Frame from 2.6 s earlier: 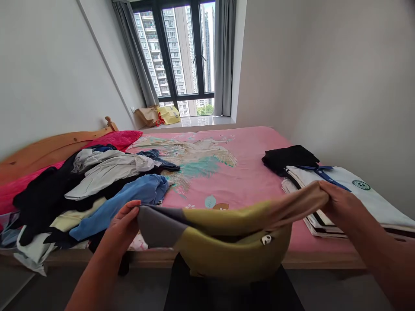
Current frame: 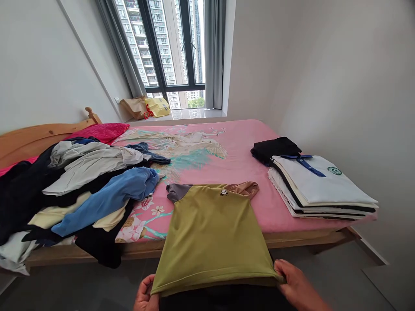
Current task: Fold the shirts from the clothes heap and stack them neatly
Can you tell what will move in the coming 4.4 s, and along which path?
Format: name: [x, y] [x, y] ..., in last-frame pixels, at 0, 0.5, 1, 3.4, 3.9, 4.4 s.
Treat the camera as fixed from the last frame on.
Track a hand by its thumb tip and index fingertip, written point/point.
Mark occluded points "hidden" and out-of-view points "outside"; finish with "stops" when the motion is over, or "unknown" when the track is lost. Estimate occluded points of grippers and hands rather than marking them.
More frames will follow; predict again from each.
olive green T-shirt with gray and tan sleeves: [214, 235] [217, 228] [214, 251] [201, 220] [218, 217] [245, 213]
left hand: [162, 279]/[156, 275] [147, 252]/[144, 241] [140, 178]/[144, 174] unknown
right hand: [282, 282]/[285, 280] [299, 227]/[288, 216] [277, 161]/[269, 158] [159, 208]/[164, 202] unknown

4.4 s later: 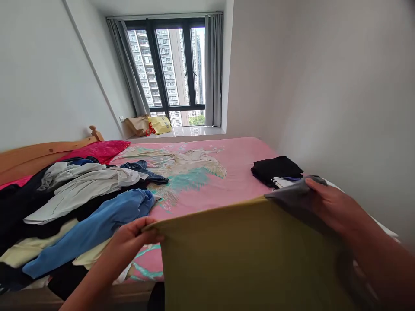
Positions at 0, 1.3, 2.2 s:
olive green T-shirt with gray and tan sleeves: [250, 259] [215, 220] [215, 222]
left hand: [157, 228]/[155, 224] [175, 271]/[179, 264] [178, 264]/[171, 264]

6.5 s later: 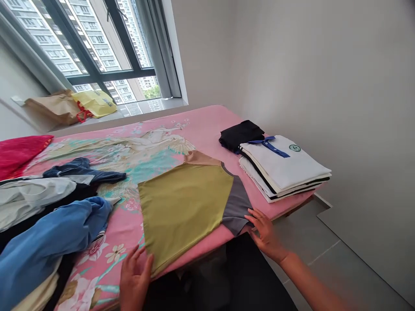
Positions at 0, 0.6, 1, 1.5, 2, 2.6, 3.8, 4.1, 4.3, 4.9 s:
olive green T-shirt with gray and tan sleeves: [187, 206] [190, 202] [189, 207] [188, 206] [190, 207] [195, 210] [194, 226] [190, 213] [187, 208] [188, 207]
left hand: [151, 255]/[146, 245] [158, 280]/[160, 274] [237, 249]/[229, 231] [230, 227]/[234, 219] [227, 242]/[236, 231] [172, 295]/[176, 277] outside/[158, 302] [141, 274]/[146, 265] [143, 240]/[145, 235] [148, 253]/[144, 262]
right hand: [254, 229]/[246, 219] [258, 225]/[255, 221] [261, 223]/[255, 219] [263, 218]/[256, 207] [265, 230]/[254, 210] [274, 233]/[265, 221] [281, 241]/[264, 234] [253, 201]/[245, 196] [232, 173]/[233, 169] [242, 194]/[243, 196]

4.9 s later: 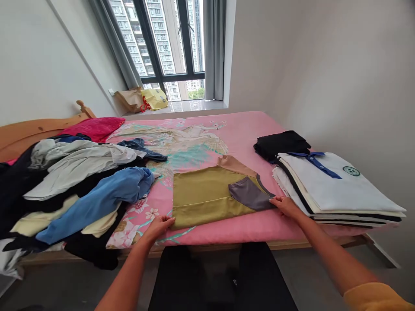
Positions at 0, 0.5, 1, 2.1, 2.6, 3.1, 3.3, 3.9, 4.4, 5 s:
olive green T-shirt with gray and tan sleeves: [214, 194] [214, 194] [212, 205] [212, 200] [212, 200] [212, 200] [212, 200] [212, 200] [210, 199] [209, 201]
left hand: [177, 218]/[172, 224] [176, 219]/[171, 224] [170, 226]/[166, 232] [186, 226]/[190, 216] [201, 220]/[204, 211] [238, 216]/[236, 201] [240, 211]/[237, 196] [201, 191]/[200, 182] [177, 179]/[179, 176] [177, 179]/[179, 180]
right hand: [269, 199]/[269, 202] [268, 198]/[269, 201] [274, 218]/[274, 222] [251, 220]/[247, 211] [245, 215]/[239, 206] [244, 203]/[246, 193] [242, 198]/[244, 189] [241, 190]/[243, 186] [231, 166]/[233, 160] [229, 166]/[229, 166]

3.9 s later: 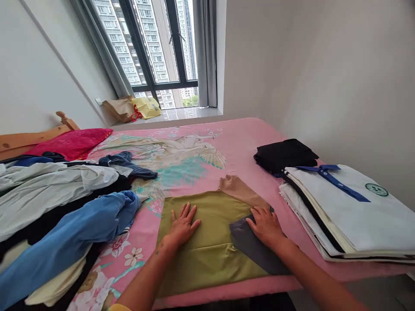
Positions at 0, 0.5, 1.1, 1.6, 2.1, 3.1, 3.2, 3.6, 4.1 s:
olive green T-shirt with gray and tan sleeves: [214, 238] [210, 231] [209, 235] [211, 245] [213, 252] [212, 243] stops
left hand: [199, 220]/[197, 207] [170, 202]/[173, 196] [169, 203]/[171, 202] [159, 227]/[164, 228] [158, 241]/[165, 239] [179, 229]/[178, 215] [180, 229]/[177, 215] [188, 233]/[187, 217] [244, 236]/[244, 232]
right hand: [248, 217]/[249, 209] [233, 182]/[235, 175] [231, 183]/[231, 183] [252, 208]/[246, 208] [257, 225]/[250, 222] [249, 210]/[251, 199] [249, 209]/[252, 198] [271, 209]/[265, 204] [265, 236]/[267, 232]

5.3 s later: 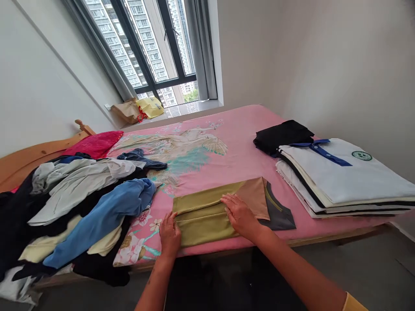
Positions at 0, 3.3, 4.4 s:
olive green T-shirt with gray and tan sleeves: [224, 212] [250, 198] [252, 200]
left hand: [174, 223]/[178, 213] [268, 194]/[263, 184] [276, 204]/[267, 187]
right hand: [227, 209]/[219, 201] [271, 185]/[258, 177] [331, 224]/[322, 222]

